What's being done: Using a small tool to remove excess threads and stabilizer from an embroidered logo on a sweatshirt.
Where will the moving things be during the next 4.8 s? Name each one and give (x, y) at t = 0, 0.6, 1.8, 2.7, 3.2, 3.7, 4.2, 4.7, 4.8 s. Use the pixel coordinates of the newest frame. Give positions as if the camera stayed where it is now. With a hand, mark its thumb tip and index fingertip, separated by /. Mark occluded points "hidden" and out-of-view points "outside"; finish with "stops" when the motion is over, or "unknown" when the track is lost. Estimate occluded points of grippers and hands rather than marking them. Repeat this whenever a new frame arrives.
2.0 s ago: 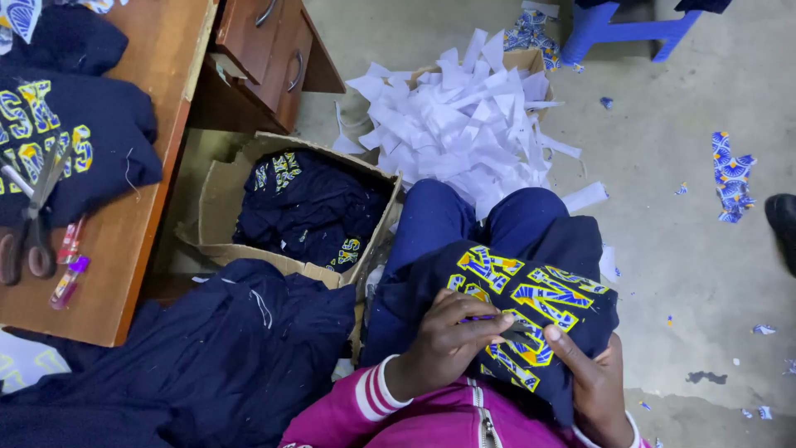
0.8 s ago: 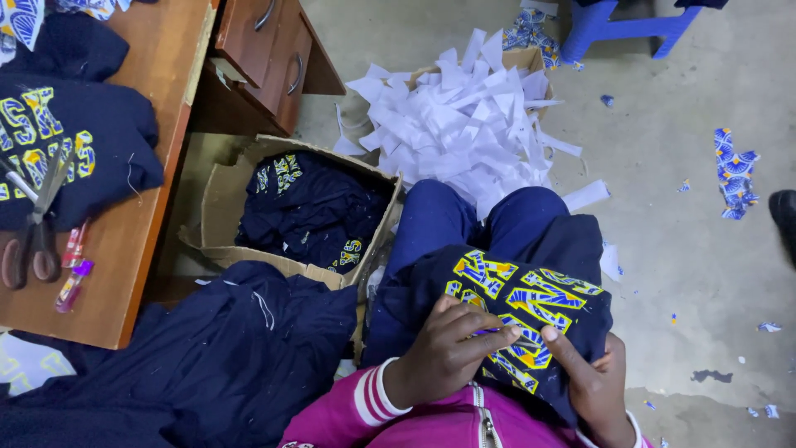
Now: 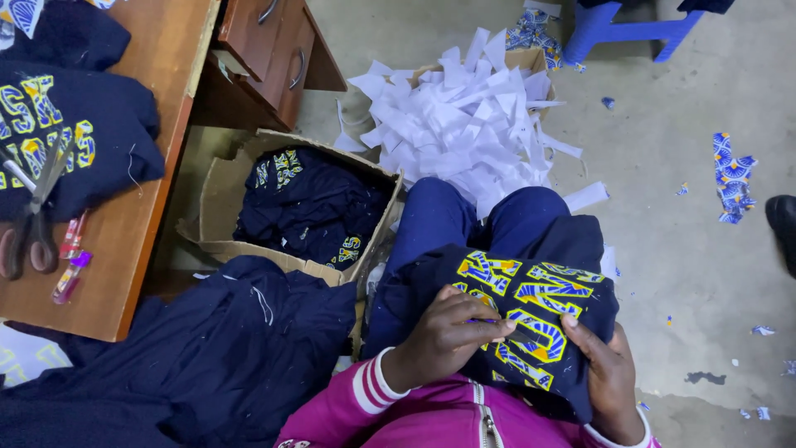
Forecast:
small thread snips with purple handle: (505, 327) (509, 307) (510, 328) (490, 319) (491, 323) (485, 316) (488, 317) (496, 295) (494, 295)
left hand: (496, 335)/(510, 333) (508, 317)/(516, 295) (509, 346)/(518, 326) (483, 331)/(498, 318) (487, 335)/(497, 318) (479, 324)/(484, 306) (488, 324)/(491, 310) (497, 304)/(501, 282) (498, 304)/(501, 283)
right hand: (574, 321)/(562, 311) (525, 351)/(517, 324) (556, 326)/(544, 317) (578, 314)/(543, 293) (580, 320)/(550, 294) (583, 322)/(561, 299) (583, 321)/(555, 300) (516, 349)/(511, 328) (540, 332)/(533, 318)

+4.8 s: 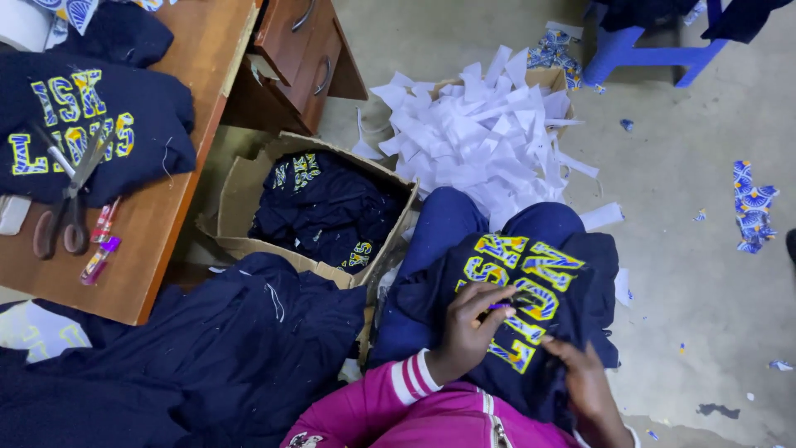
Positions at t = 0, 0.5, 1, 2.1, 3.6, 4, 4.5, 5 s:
small thread snips with purple handle: (506, 304) (505, 326) (506, 322) (507, 324) (513, 331) stops
left hand: (509, 312)/(514, 291) (502, 335)/(509, 315) (506, 329)/(512, 316) (509, 331)/(515, 322) (512, 339)/(521, 320) (514, 339)/(526, 324) (518, 337)/(524, 315) (514, 341)/(526, 330)
right hand: (550, 345)/(543, 331) (590, 332)/(553, 307) (559, 371)/(579, 338) (567, 373)/(579, 346) (569, 364)/(567, 334) (556, 372)/(557, 336) (575, 330)/(554, 321) (576, 327)/(556, 321)

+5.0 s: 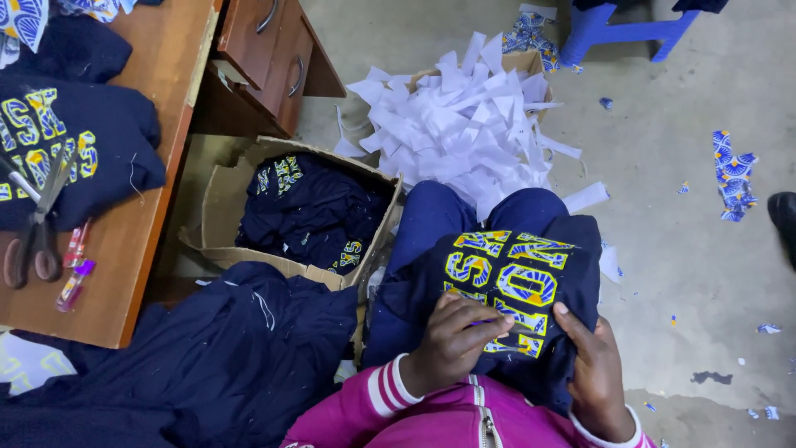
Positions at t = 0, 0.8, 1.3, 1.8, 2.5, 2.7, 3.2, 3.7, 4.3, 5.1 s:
small thread snips with purple handle: (501, 325) (451, 277) (492, 321) (500, 321) (492, 312) (495, 308) (488, 306) (490, 307) (484, 306) (438, 288)
navy sweatshirt with ISK LIONS logo: (505, 301) (523, 306) (537, 301) (538, 306) (538, 305) (534, 303) (538, 306) (538, 309) (537, 309) (518, 310)
left hand: (501, 333)/(512, 322) (464, 286)/(464, 264) (489, 332)/(497, 308) (497, 331)/(504, 306) (494, 321)/(496, 293) (498, 318)/(494, 292) (493, 314)/(487, 289) (491, 314)/(493, 289) (485, 311)/(485, 292) (460, 289)/(453, 258)
right hand: (563, 314)/(543, 309) (582, 317)/(540, 291) (560, 311)/(551, 290) (554, 318)/(551, 287) (540, 345)/(536, 323) (535, 348)/(532, 327) (540, 351)/(544, 312) (542, 352)/(546, 309) (552, 353)/(553, 306) (564, 379)/(549, 330)

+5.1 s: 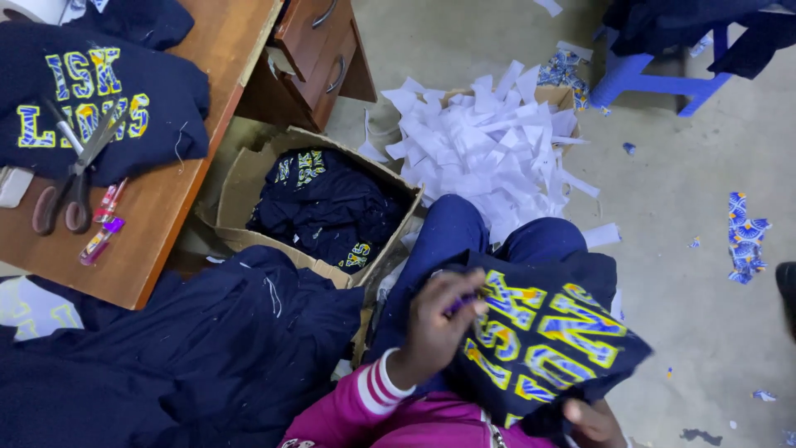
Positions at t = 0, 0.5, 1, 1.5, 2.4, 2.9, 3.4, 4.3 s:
small thread snips with purple handle: (463, 302) (471, 308) (479, 404) (473, 293) (360, 216) (378, 241) (408, 262) (487, 317)
navy sweatshirt with ISK LIONS logo: (532, 336) (564, 342) (533, 330) (547, 344) hidden hidden hidden hidden
navy sweatshirt with ISK LIONS logo: (327, 198) (327, 198) (327, 198) (327, 198) (355, 208) (383, 219) (493, 334) (520, 312)
left hand: (484, 306)/(481, 275) (497, 321)/(488, 314) (502, 432)/(537, 441) (487, 292)/(490, 259) (371, 209)/(370, 197) (398, 244)/(403, 236) (461, 439)/(479, 442) (510, 330)/(521, 334)
right hand: (566, 412)/(554, 360) (691, 384)/(660, 361) (564, 389)/(568, 372) (567, 400)/(566, 360) unknown

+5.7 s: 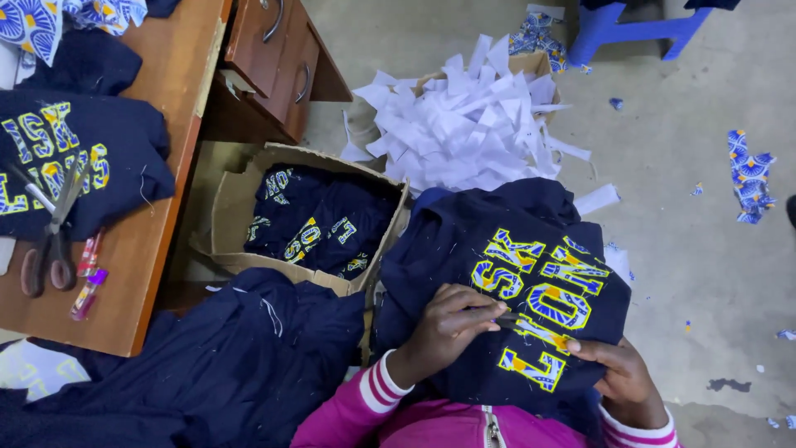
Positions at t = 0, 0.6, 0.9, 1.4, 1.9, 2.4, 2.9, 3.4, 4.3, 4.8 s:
small thread snips with purple handle: (500, 317) (500, 315) (497, 313) (501, 306) (507, 303) (509, 303) (513, 305) (518, 305) (510, 310) (514, 310)
left hand: (496, 330)/(505, 309) (496, 328)/(504, 310) (495, 324)/(502, 304) (497, 317)/(497, 296) (499, 309)/(509, 297) (499, 310)/(510, 295) (508, 316)/(518, 297) (519, 318)/(528, 297) (505, 321)/(513, 303) (507, 317)/(515, 306)
right hand: (574, 348)/(558, 312) (577, 351)/(563, 323) (578, 351)/(565, 323) (574, 353)/(562, 317) (574, 361)/(563, 332) (576, 363)/(561, 329) (593, 326)/(577, 301) (580, 334)/(569, 306) (583, 335)/(570, 303) (581, 332)/(568, 299)

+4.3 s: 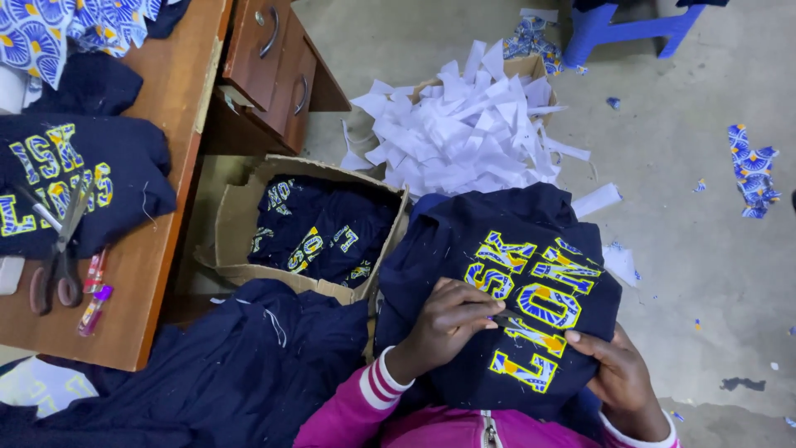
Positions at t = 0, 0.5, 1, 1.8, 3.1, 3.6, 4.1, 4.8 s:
small thread snips with purple handle: (499, 316) (503, 316) (494, 332) (482, 350) (482, 349) (490, 349) (496, 344) (501, 338)
left hand: (494, 327)/(501, 309) (496, 323)/(503, 311) (488, 341)/(494, 324) (491, 350)/(487, 325) (480, 359)/(476, 342) (487, 360)/(484, 341) (491, 351)/(502, 337) (499, 346)/(509, 337)
right hand: (573, 338)/(560, 307) (572, 335)/(558, 302) (583, 310)/(558, 306) (545, 336)/(530, 316) (556, 356)/(548, 333) (561, 351)/(549, 332) (560, 333)/(548, 315) (556, 335)/(546, 318)

